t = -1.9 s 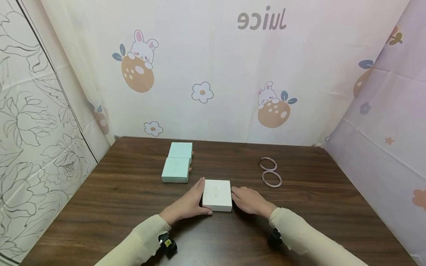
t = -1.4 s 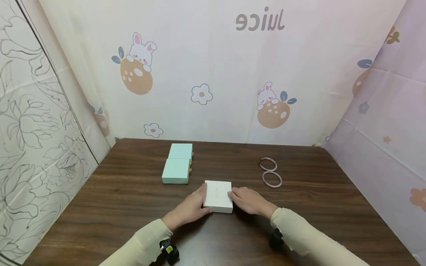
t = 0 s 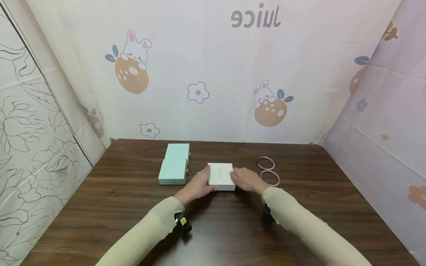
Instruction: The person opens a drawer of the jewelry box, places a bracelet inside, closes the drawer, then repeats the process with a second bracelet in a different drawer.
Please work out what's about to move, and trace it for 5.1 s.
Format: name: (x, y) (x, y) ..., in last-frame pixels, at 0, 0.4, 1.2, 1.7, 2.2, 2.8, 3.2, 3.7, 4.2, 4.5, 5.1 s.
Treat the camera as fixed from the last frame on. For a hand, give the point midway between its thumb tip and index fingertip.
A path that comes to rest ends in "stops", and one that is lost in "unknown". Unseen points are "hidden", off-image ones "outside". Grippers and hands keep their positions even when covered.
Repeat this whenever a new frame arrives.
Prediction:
white jewelry box: (221, 177) (222, 168) (222, 160) stops
left hand: (220, 176) (221, 168) (221, 160) (220, 159) (220, 159) (220, 163) (204, 173) (173, 177) (164, 176) (167, 176) (169, 174)
right hand: (239, 176) (239, 168) (239, 160) (237, 160) (238, 160) (240, 164) (236, 172) (211, 181) (192, 181) (187, 181) (188, 180)

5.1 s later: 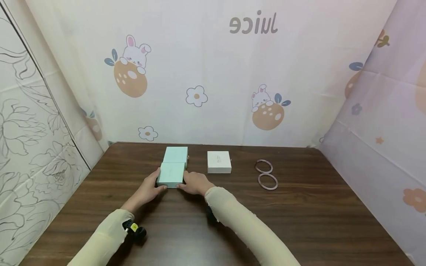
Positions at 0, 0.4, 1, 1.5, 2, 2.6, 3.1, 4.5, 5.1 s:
mint green jewelry box with drawer: (171, 175) (171, 174) (176, 175) (188, 179) (199, 183) (213, 189) (218, 193) stops
left hand: (168, 177) (169, 177) (173, 179) (184, 183) (195, 188) (210, 193) (215, 197) (221, 193) (222, 194)
right hand: (187, 183) (186, 183) (193, 184) (205, 189) (216, 193) (230, 199) (236, 203) (241, 197) (238, 196)

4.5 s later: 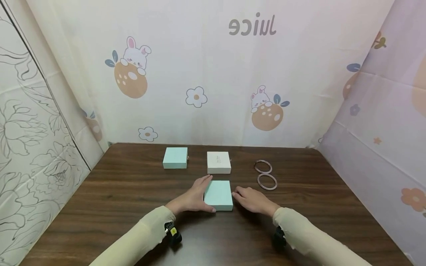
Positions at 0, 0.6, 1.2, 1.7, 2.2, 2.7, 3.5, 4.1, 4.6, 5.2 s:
right hand: (241, 197) (238, 195) (239, 196) (241, 196) (243, 196) (244, 196) (251, 196) (252, 197) unknown

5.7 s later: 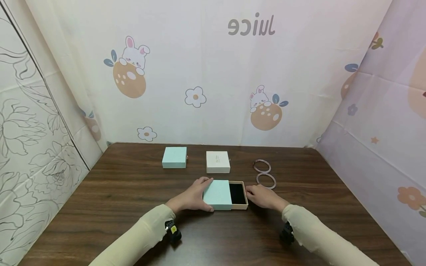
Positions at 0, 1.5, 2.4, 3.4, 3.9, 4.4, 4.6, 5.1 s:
right hand: (254, 197) (259, 198) (269, 189) (282, 183) stops

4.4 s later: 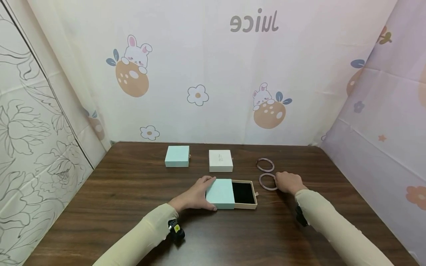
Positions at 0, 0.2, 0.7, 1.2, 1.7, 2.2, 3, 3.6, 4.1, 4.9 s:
pale purple bangle bracelet: (268, 182) (268, 182) (267, 183) (265, 185) (254, 189) (246, 190) (242, 192) (240, 192) (240, 193) (236, 194)
right hand: (284, 183) (284, 183) (284, 183) (281, 185) (270, 187) (262, 187) (259, 188) (257, 189) (256, 190) (262, 190)

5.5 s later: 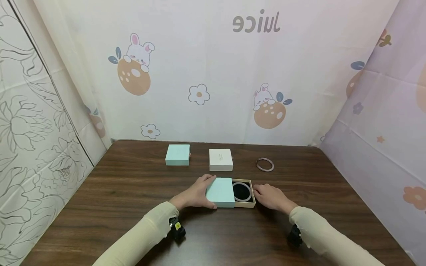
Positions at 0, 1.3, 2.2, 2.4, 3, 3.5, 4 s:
right hand: (261, 195) (255, 194) (250, 194) stops

